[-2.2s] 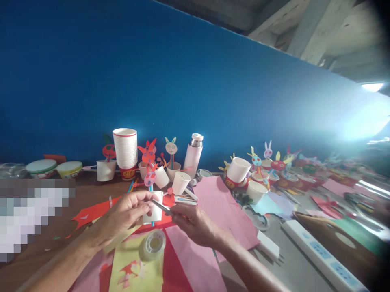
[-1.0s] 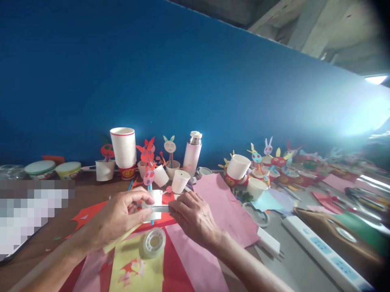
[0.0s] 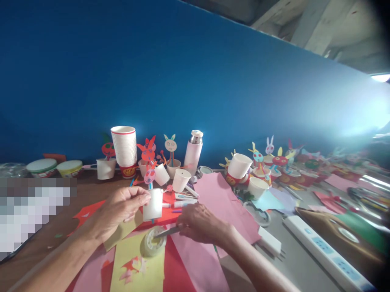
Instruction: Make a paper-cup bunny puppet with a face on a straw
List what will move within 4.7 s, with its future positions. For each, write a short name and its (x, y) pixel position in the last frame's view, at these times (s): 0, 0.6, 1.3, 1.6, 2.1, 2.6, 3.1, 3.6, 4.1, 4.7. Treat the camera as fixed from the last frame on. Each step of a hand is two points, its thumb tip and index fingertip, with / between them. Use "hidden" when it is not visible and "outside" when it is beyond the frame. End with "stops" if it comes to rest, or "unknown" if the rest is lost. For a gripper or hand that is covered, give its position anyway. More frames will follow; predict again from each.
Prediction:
black-handled scissors: (176, 229) (189, 226) (199, 222) stops
paper-cup puppet with pink bunny face on a blue straw: (153, 203) (153, 203) (153, 203) (153, 203) (153, 203) (153, 203) (153, 203) (153, 203) (146, 203) (142, 207)
small strip of tape: (151, 193) (161, 204) (165, 208) (167, 205) hidden hidden hidden hidden hidden hidden
left hand: (153, 193)/(148, 204) (161, 202)/(157, 211) (169, 207)/(164, 217) (152, 189)/(159, 195) (146, 184)/(157, 189) (139, 180)/(151, 183) (147, 189)/(146, 193) (132, 190)/(126, 195) (136, 192)/(128, 196) (136, 193)/(128, 197)
right hand: (181, 228)/(180, 228) (191, 223)/(186, 220) (173, 213)/(169, 217) (175, 209)/(172, 213) (157, 216)/(151, 219) (149, 200)/(141, 204) (150, 193)/(147, 196) (158, 187)/(152, 188) (160, 193)/(157, 196) (158, 196)/(153, 197)

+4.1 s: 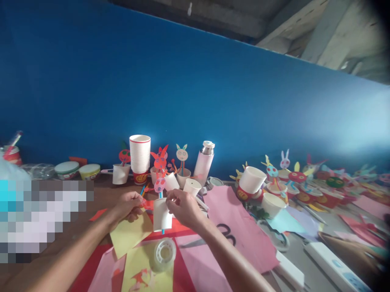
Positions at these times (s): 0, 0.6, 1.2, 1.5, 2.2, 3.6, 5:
paper-cup puppet with pink bunny face on a blue straw: (162, 213) (159, 216) (164, 210) (164, 212) (163, 212) (166, 214) (182, 231)
left hand: (148, 199)/(140, 203) (149, 200)/(141, 204) (147, 189)/(148, 191) (148, 190)/(148, 193) (150, 190)/(147, 193) (153, 193)/(150, 189) (167, 206)/(168, 202)
right hand: (172, 202)/(168, 205) (170, 205)/(165, 206) (180, 202)/(177, 204) (179, 203)/(176, 205) (178, 204)/(175, 207) (177, 201)/(177, 205) (178, 196)/(176, 197)

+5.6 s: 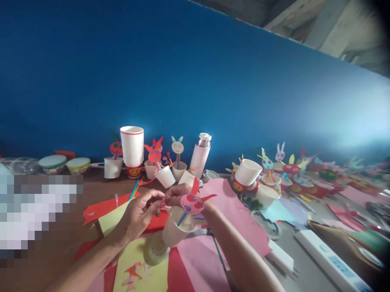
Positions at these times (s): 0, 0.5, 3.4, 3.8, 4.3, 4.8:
left hand: (163, 200)/(165, 198) (165, 203)/(168, 202) (166, 204)/(165, 207) (166, 206)/(162, 211) (166, 206)/(164, 208) (167, 204)/(160, 211)

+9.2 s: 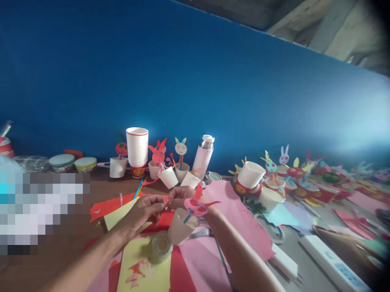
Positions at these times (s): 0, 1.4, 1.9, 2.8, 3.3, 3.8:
paper-cup puppet with pink bunny face on a blue straw: hidden (182, 226) (183, 225) (185, 223) (184, 221) (153, 185)
left hand: (167, 204)/(167, 206) (168, 204)/(165, 207) (168, 204)/(164, 208) (177, 226)/(178, 215) (182, 235)/(180, 214) (156, 191)/(158, 187)

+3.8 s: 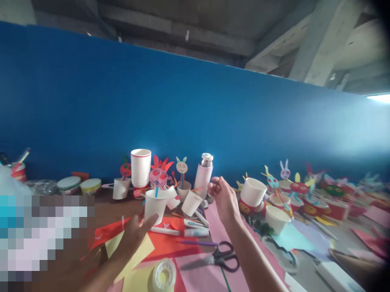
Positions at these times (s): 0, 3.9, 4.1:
paper-cup puppet with pink bunny face on a blue straw: (155, 206) (161, 214) (161, 216)
left hand: (158, 213)/(160, 209) (158, 222)/(155, 213) (161, 223)/(159, 216)
right hand: (219, 177)/(212, 180) (154, 232)/(160, 217) (156, 233)/(160, 217)

